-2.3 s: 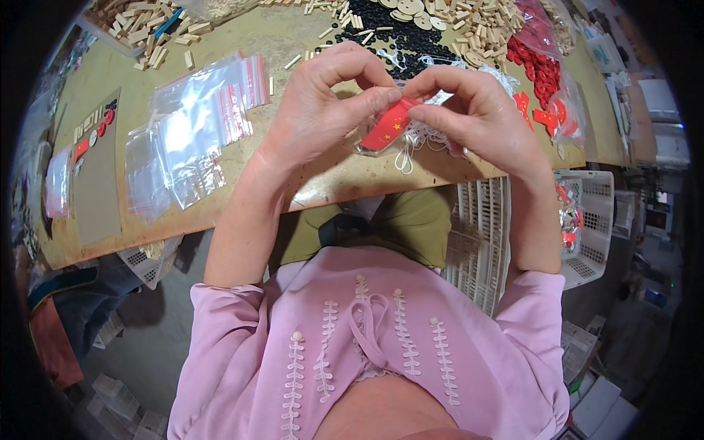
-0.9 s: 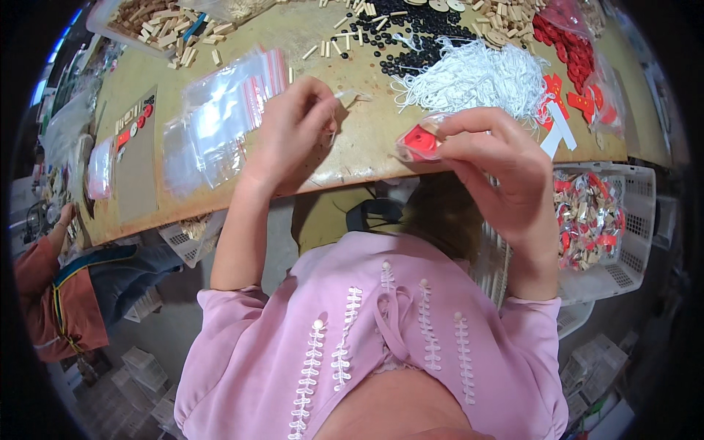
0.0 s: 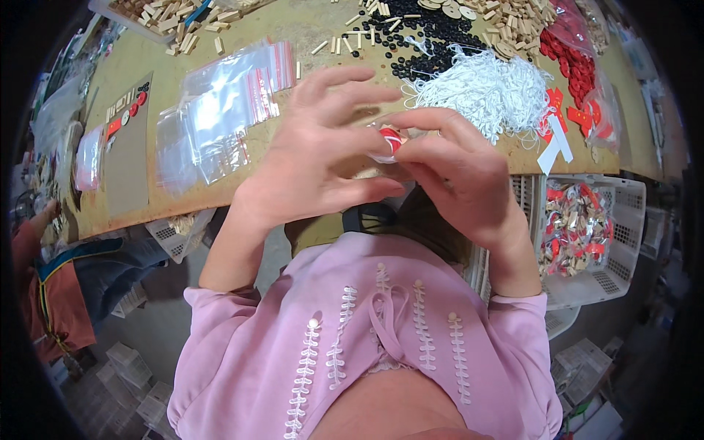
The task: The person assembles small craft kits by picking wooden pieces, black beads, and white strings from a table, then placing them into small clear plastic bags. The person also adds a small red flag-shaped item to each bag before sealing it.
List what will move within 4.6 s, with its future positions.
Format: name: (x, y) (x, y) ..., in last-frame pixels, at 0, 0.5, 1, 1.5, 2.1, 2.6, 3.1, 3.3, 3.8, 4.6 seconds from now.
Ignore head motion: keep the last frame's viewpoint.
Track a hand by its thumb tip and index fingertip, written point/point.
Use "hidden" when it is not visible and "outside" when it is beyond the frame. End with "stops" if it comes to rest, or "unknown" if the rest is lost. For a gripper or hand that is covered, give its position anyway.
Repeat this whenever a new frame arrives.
small clear zip bag: (386, 144) (385, 135) (390, 147) (386, 142) (417, 194) (610, 235) hidden hidden hidden hidden
red flag with yellow stars: (389, 140) (389, 140) (386, 155) (386, 150) (417, 198) hidden hidden hidden hidden hidden
small clear zip bag: hidden hidden hidden hidden hidden hidden (235, 119) (278, 121) (350, 154) (341, 151)
left hand: (385, 183)/(378, 146) (374, 149)/(372, 120) (368, 111)/(372, 113) (366, 122)/(368, 121) (386, 181)/(376, 176) (346, 139)/(336, 143) (226, 109)/(221, 112) (261, 124)/(259, 118) (346, 137)/(342, 126) (333, 169)/(321, 165)
right hand: (408, 162)/(400, 150) (419, 138)/(415, 131) (419, 128)/(413, 116) (424, 123)/(413, 116) (444, 177)/(442, 170) (612, 235)/(617, 223) (403, 147)/(389, 141) (347, 132)/(337, 128) (360, 129)/(361, 143) (367, 136)/(370, 127)

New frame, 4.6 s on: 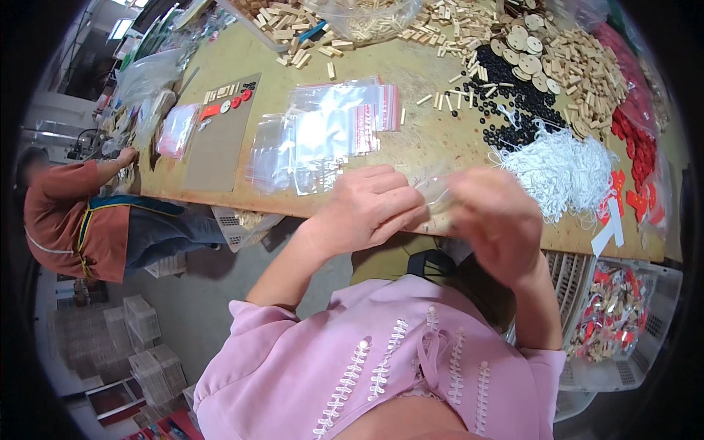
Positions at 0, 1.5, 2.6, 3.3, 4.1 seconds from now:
small clear zip bag: (431, 200) (414, 135) (430, 136) (430, 136) (407, 204)
long wooden blocks: hidden (416, 88) (440, 157) (433, 164) (428, 218)
small wooden pieces: hidden hidden (415, 28) (425, 100) hidden
left hand: (419, 213)/(410, 207) (414, 91)/(410, 74) (424, 43)/(417, 35) (413, 87)/(426, 70) (416, 98)/(406, 95)
right hand: (456, 193)/(461, 186) (442, 127)/(433, 118) (440, 125)/(435, 118) (445, 125)/(441, 122) (420, 195)/(409, 195)

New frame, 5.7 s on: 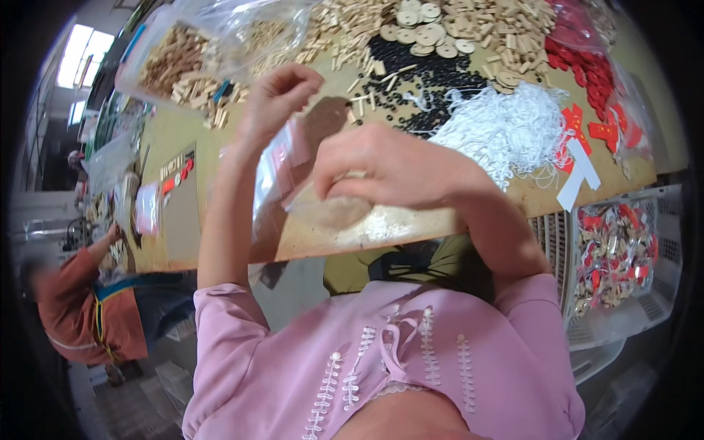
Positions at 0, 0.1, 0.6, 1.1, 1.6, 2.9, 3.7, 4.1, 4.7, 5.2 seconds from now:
small clear zip bag: (330, 206) (348, 206) (335, 199) (341, 195) (340, 200) (339, 200) (337, 203) (338, 184) (349, 126) (368, 108)
long wooden blocks: (347, 214) (369, 216) (366, 214) (363, 211) (360, 209) (359, 207) (355, 208) (351, 199) (358, 165) (364, 138)
handful of black beads: hidden hidden (406, 58) (377, 69) (361, 91) (361, 103) (361, 99) (324, 89) (325, 93) (378, 129)
left hand: (319, 81)/(323, 76) (370, 72)/(371, 65) (415, 66)/(407, 51) (367, 49)/(396, 55) (345, 78)/(382, 68) (352, 86)/(377, 84) (346, 88)/(379, 79) (299, 74)/(330, 59) (268, 74)/(317, 56) (226, 48)/(262, 30)
right hand: (339, 184)/(335, 183) (340, 190)/(336, 187) (337, 189)/(335, 184) (340, 183)/(336, 181) (344, 184)/(337, 181) (348, 189)/(338, 184) (347, 193)/(340, 189) (348, 165)/(341, 161) (366, 131)/(351, 120) (376, 79)/(373, 74)

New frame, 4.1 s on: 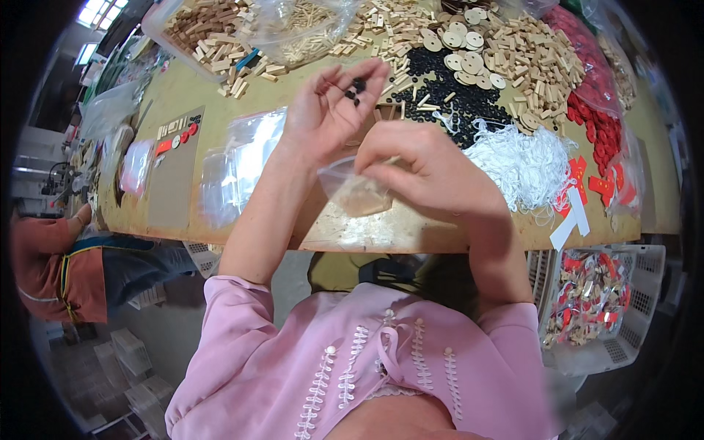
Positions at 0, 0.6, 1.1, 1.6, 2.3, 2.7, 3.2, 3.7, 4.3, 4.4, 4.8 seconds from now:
small clear zip bag: (357, 187) (377, 132) (400, 120) (384, 171) (402, 107) (405, 121) (484, 246) (489, 233) (487, 195) (483, 197) (491, 203)
long wooden blocks: (367, 205) (380, 172) (390, 147) hidden hidden hidden hidden hidden hidden hidden hidden
handful of black beads: (355, 89) (365, 94) (405, 142) (400, 179) hidden hidden hidden hidden hidden hidden hidden
round wooden disc: hidden hidden hidden (434, 39) (420, 43) (409, 122) hidden hidden hidden hidden hidden
pair of short wooden blocks: hidden hidden hidden hidden hidden hidden hidden (512, 77) (506, 133) (500, 155) hidden
left hand: (334, 68)/(368, 61) (312, 60)/(367, 57) (277, 21)/(320, 14) (429, 55)/(434, 49) (414, 45)/(418, 27) (373, 27)/(381, 26) (521, 87)/(554, 89) (515, 81)/(521, 75) (501, 144)/(511, 132) (491, 164)/(504, 151) (499, 184)/(509, 175)
right hand: (371, 171)/(365, 166) (392, 141)/(380, 127) (415, 94)/(413, 89) (394, 153)/(386, 149) (419, 106)/(417, 103) (423, 107)/(419, 104) (496, 262)/(500, 257) (499, 251)/(505, 246) (502, 217)/(502, 210) (496, 214)/(496, 208) (486, 218)/(489, 209)

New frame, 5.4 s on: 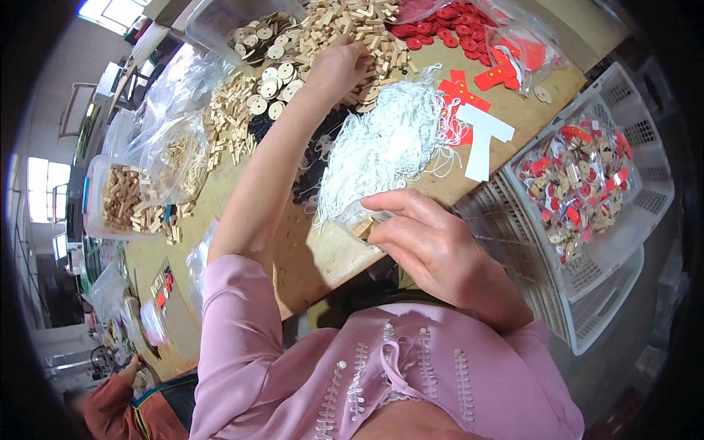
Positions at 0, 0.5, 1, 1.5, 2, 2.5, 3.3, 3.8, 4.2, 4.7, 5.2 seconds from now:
small clear zip bag: (361, 222) (359, 222) (354, 227) (357, 221) (334, 205) (320, 231) (339, 244) (355, 219) (351, 217) (330, 196) (342, 205)
handful of small wooden pegs: hidden (348, 63) (313, 80) (303, 102) (288, 137) (268, 195) hidden hidden hidden hidden hidden
red plastic discs: hidden hidden hidden hidden hidden hidden hidden hidden (455, 28) (418, 55) (335, 188)
left hand: (360, 66)/(363, 53) (360, 67)/(354, 65) (316, 62)/(327, 61) (358, 67)/(357, 67) (265, 131)/(301, 133) (227, 163)/(298, 147) (320, 229)/(318, 217) (348, 233)/(345, 230) (353, 247)/(345, 240) (336, 222)/(331, 215) (343, 226)/(340, 215)
right hand: (383, 246)/(378, 239) (382, 242)/(377, 236) (378, 243)/(370, 240) (384, 234)/(376, 229) (368, 223)/(355, 221) (333, 240)/(323, 236) (354, 229)/(344, 225) (438, 93)/(430, 82) (446, 36)/(463, 29) (411, 55)/(413, 49) (327, 175)/(321, 165)

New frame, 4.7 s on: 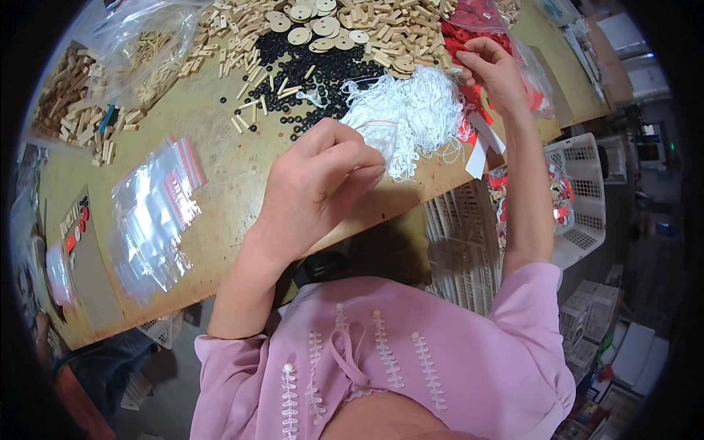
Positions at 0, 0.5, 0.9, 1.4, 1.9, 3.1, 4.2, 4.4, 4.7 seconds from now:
small clear zip bag: (376, 143) (392, 157) (377, 165) (377, 166) (378, 174) (365, 185) (301, 225) (293, 221) (294, 226)
red plastic discs: (462, 57) (431, 137) (379, 174) (379, 172) (380, 176) hidden hidden hidden hidden
red flag with yellow stars: (477, 158) (477, 158) (477, 158) (477, 158) (479, 159) (363, 199) (293, 242) (281, 239) (282, 243)
white string: (310, 97) (310, 97) (310, 97) (310, 97) (310, 97) (310, 97) (313, 93) (320, 70) (332, 81)
left hand: (368, 173)/(375, 163) (380, 179)/(386, 167) (371, 166)/(371, 158) (365, 168)/(369, 160) (366, 171)/(372, 165) (363, 173)/(365, 163) (291, 215)/(286, 210) (282, 210)/(275, 205) (284, 216)/(278, 213)
right hand: (457, 54)/(459, 51) (439, 121)/(422, 108) (496, 127)/(489, 116) (477, 177)/(482, 165) (484, 166)/(482, 156) (390, 162)/(378, 162) (322, 95)/(323, 87) (329, 73)/(331, 65) (341, 63)/(341, 60)

